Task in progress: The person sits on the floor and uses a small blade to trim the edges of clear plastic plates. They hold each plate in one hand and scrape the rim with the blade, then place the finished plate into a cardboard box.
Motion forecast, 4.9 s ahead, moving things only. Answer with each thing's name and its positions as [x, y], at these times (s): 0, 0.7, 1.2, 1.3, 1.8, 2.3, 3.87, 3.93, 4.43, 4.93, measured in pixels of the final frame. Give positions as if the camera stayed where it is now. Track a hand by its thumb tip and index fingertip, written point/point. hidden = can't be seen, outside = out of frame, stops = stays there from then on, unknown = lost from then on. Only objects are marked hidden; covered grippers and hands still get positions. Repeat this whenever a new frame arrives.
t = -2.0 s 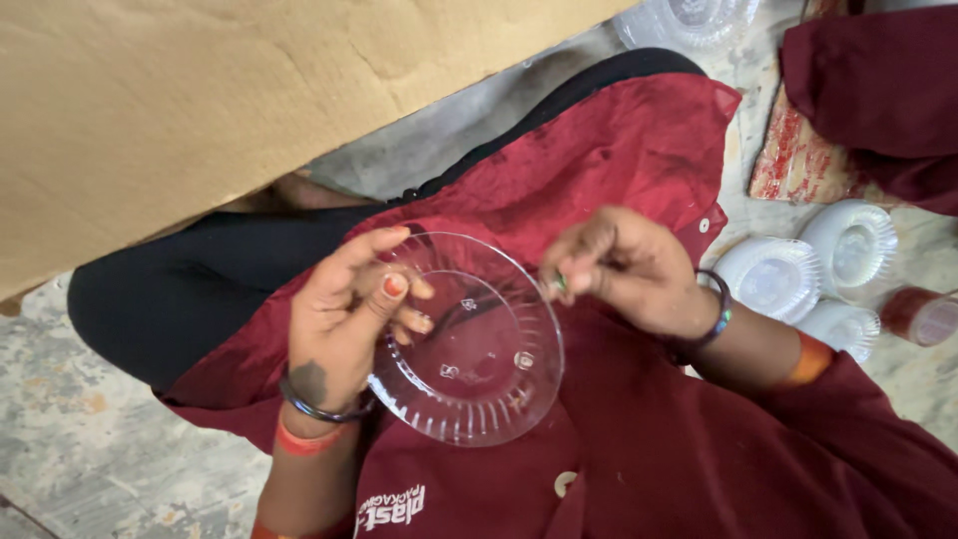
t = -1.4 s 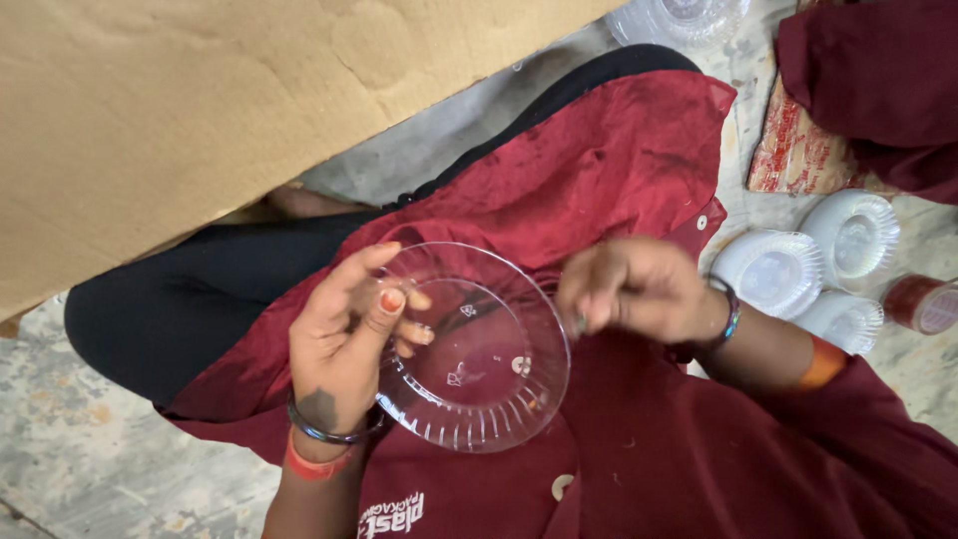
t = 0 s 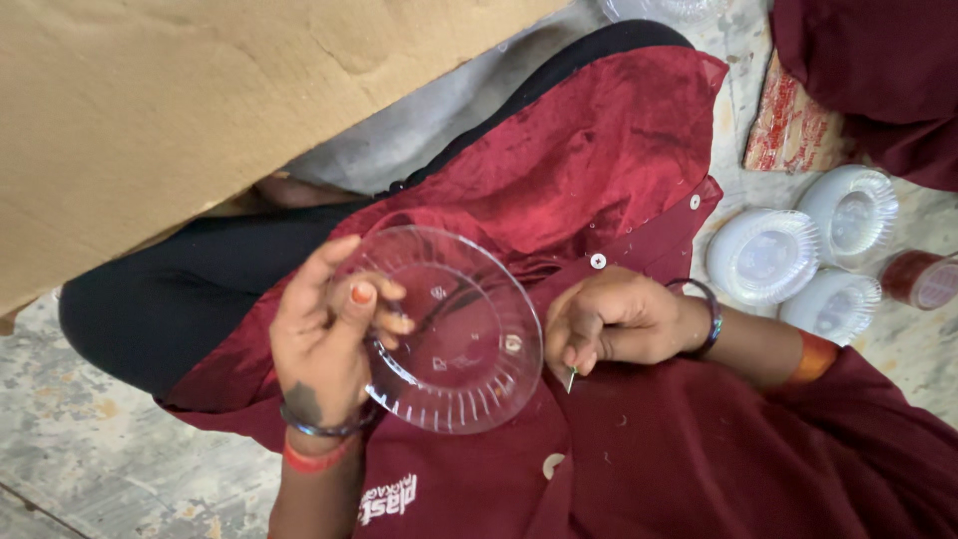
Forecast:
small green-handled blade: [572, 374] [563, 313] [545, 296] [552, 309] [585, 303] [581, 291] [687, 14] [681, 34] [609, 193] [700, 232]
clear plastic plate: [442, 329] [469, 340] [457, 342] [466, 350] [464, 340] [473, 296] outside outside [493, 242] [543, 251]
left hand: [377, 286]/[369, 242] [378, 291]/[368, 246] [384, 303]/[372, 254] [391, 308]/[379, 259] [393, 301]/[377, 250] [397, 265]/[376, 220] unknown
right hand: [585, 342]/[594, 338] [574, 320]/[585, 319] [567, 290]/[570, 287] [574, 305]/[577, 304] [599, 312]/[601, 313] [600, 302]/[599, 303] [667, 30]/outside [662, 55]/outside [574, 202]/[581, 125] [624, 212]/[645, 115]

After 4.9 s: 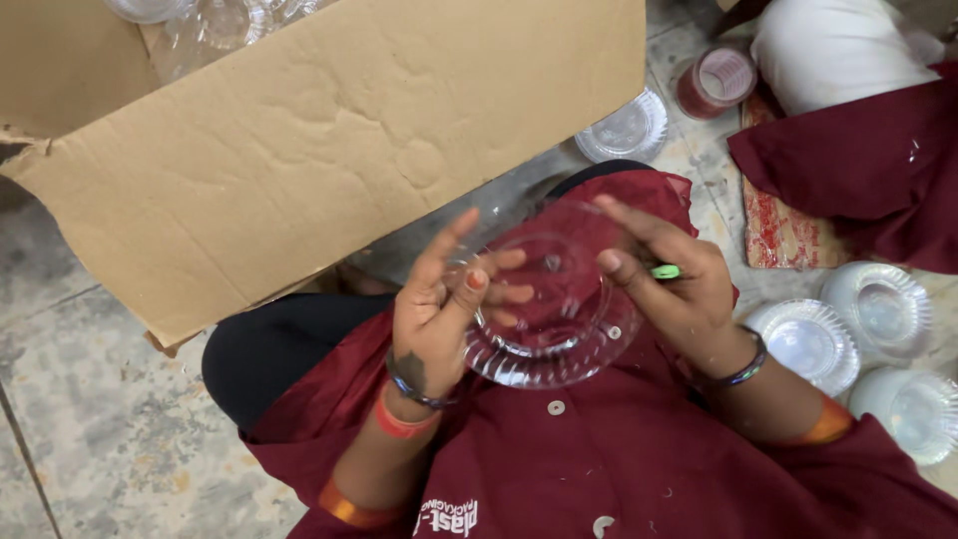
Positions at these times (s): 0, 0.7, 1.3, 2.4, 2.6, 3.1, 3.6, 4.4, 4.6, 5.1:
small green-handled blade: [663, 273] [636, 289] [745, 141] hidden hidden hidden [436, 243] [670, 284] [718, 321] [755, 302]
clear plastic plate: [548, 293] [519, 254] [700, 97] hidden hidden hidden hidden hidden hidden hidden
clear plastic plate: hidden hidden hidden [511, 17] [511, 17] [512, 35] outside [584, 309] [641, 330] [633, 327]
left hand: [472, 274]/[465, 217] [445, 241]/[427, 204] [376, 207]/[311, 183] [436, 19]/[403, 10] [464, 13]/[432, 19] [514, 40]/[485, 34] outside [549, 334]/[561, 312] [609, 392]/[620, 314] [599, 341]/[575, 317]
right hand: [604, 263]/[605, 198] [591, 272]/[610, 200] [731, 111]/[745, 96] [439, 286]/[435, 292] unknown

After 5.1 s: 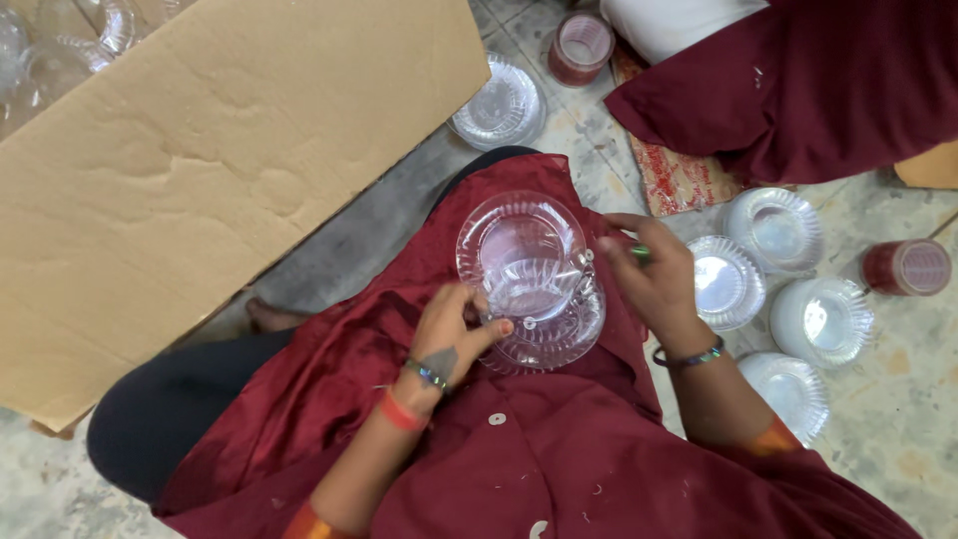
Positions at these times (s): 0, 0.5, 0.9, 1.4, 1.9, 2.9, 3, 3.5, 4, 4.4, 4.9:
small green-handled blade: [639, 252] [627, 209] [595, 245] [550, 268] [555, 277] [587, 91] [592, 127] [601, 212] [626, 188] [606, 216] [549, 242]
clear plastic plate: [521, 258] [498, 223] [468, 237] [422, 222] [426, 201] [500, 106] stops
clear plastic plate: hidden hidden [471, 227] [471, 227] [471, 227] [495, 237] [486, 224] [498, 255] [508, 200] [495, 187] [438, 221]
left hand: [509, 324]/[484, 305] [383, 253]/[390, 188] [377, 256]/[352, 198] [334, 254]/[293, 208] [398, 292]/[292, 227] [441, 239]/[439, 241] [430, 236]/[423, 229] [440, 258]/[413, 201] [483, 307]/[415, 232] [492, 304]/[427, 231] [392, 271]/[317, 215]
right hand: [595, 246]/[604, 220] [550, 286]/[531, 265] [552, 240]/[554, 174] [512, 256]/[512, 181] [518, 256]/[540, 173] [553, 82]/[565, 75] [551, 124]/[549, 108] [552, 205]/[545, 168] [585, 154]/[591, 132] [559, 186]/[582, 125] [506, 237]/[531, 137]

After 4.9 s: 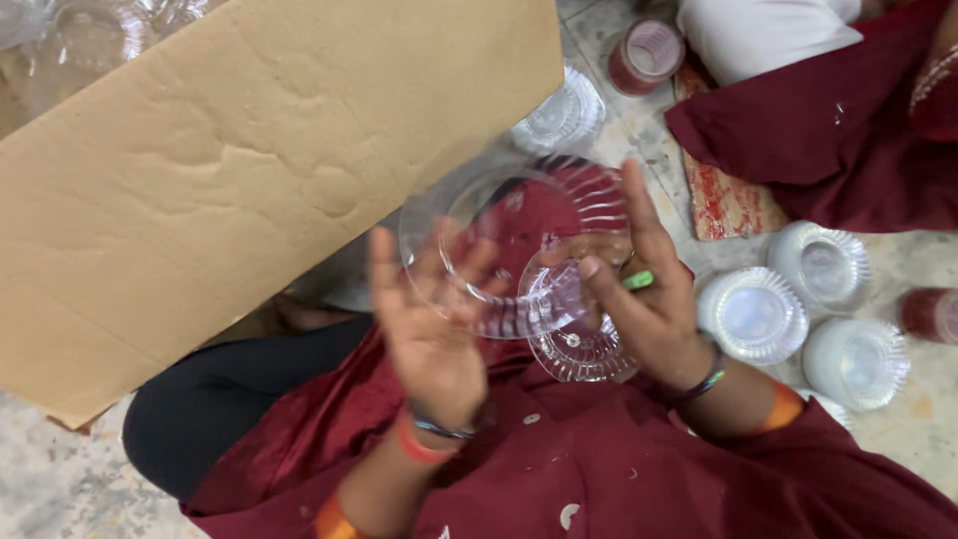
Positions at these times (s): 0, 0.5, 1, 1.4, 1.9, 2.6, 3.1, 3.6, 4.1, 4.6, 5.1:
small green-handled blade: [636, 281] [629, 311] [629, 311] [770, 126] [653, 148] [742, 242] [640, 280] [568, 317] [570, 321] [566, 324] [564, 328]
clear plastic plate: [513, 244] [497, 275] [475, 256] [715, 58] [556, 110] stops
clear plastic plate: hidden hidden hidden [582, 300] [585, 301] [604, 273] [497, 305] [423, 241] [433, 244] stops
left hand: [469, 300]/[384, 227] [413, 282]/[389, 234] [404, 290]/[366, 243] [500, 273]/[475, 240] [519, 302]/[506, 293] [560, 379]/[570, 360] [431, 274]/[446, 224] [358, 258]/[329, 207] [361, 260]/[338, 213] [367, 260]/[342, 215] [372, 262]/[343, 218]
right hand: [587, 270]/[631, 166] [586, 310]/[598, 205] [588, 295]/[593, 216] [757, 90]/[776, 67] [619, 141]/[626, 140] [706, 240]/[701, 178] [578, 258]/[579, 199] [527, 300]/[576, 195] [530, 304]/[577, 202] [526, 308]/[568, 209] [524, 310]/[565, 213]

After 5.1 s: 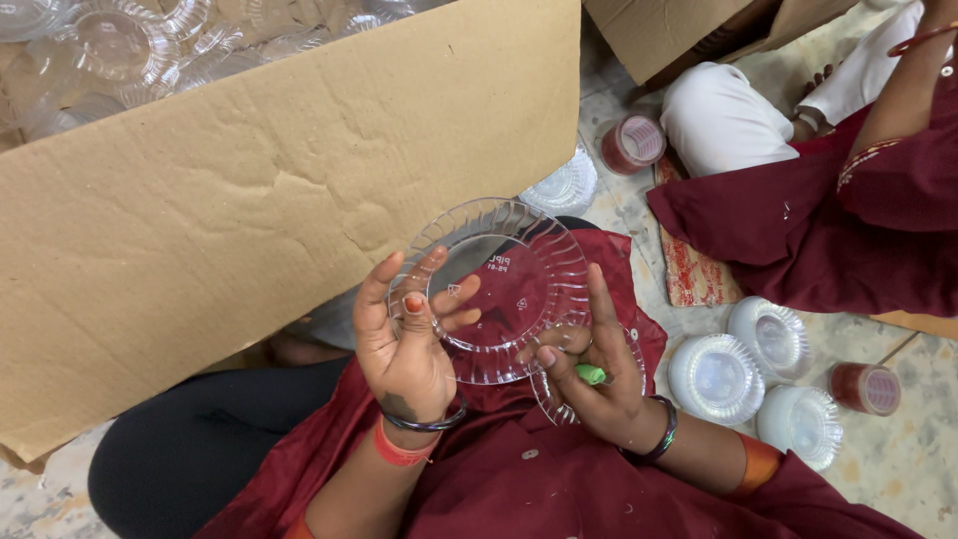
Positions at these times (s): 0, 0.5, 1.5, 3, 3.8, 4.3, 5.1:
small green-handled blade: [590, 374] [587, 374] [679, 232] [654, 293] [643, 349] [620, 340] [595, 394]
clear plastic plate: [494, 290] [493, 292] [654, 171] [564, 189] stops
clear plastic plate: [587, 373] [587, 373] [585, 369] [578, 291] [541, 295] [544, 419] [552, 469]
right hand: [550, 355]/[594, 269] [550, 356]/[595, 274] [669, 203]/[713, 172] [619, 279]/[610, 252] [605, 326]/[630, 279] [632, 341]/[610, 330] [609, 382]/[591, 377]

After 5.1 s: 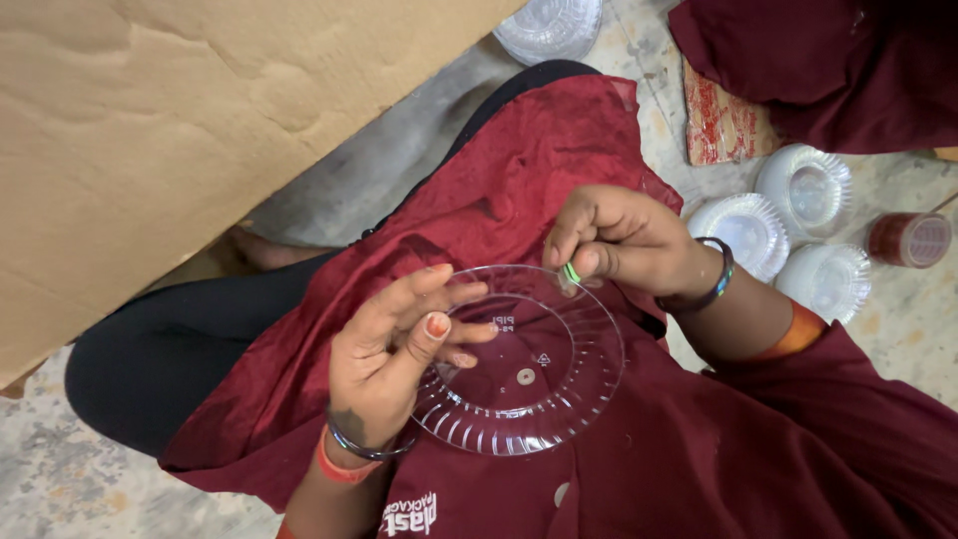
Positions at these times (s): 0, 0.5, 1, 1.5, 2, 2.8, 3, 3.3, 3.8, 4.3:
small green-handled blade: [570, 275] [602, 297] [593, 349] [592, 271] [547, 264] [613, 319] [578, 271] [580, 308] [578, 316] [569, 338]
clear plastic plate: [516, 359] [495, 361] [483, 360] [484, 324] [501, 336] [525, 332] [519, 334] [512, 337] [504, 337] [480, 345]
left hand: [434, 320]/[441, 267] [405, 333]/[401, 280] [390, 338]/[379, 287] [418, 316]/[370, 257] [461, 282]/[505, 249] [496, 276]/[540, 258] [481, 277]/[523, 260] [468, 279]/[509, 261] [459, 274]/[497, 262] [435, 274]/[468, 263]
right hand: [585, 262]/[567, 258] [614, 290]/[597, 288] [594, 328]/[600, 322] [543, 284]/[519, 237] [558, 253]/[535, 247] [612, 300]/[609, 302] [581, 265]/[574, 267] [583, 291]/[581, 292] [581, 300]/[578, 301] [575, 318]/[579, 317]

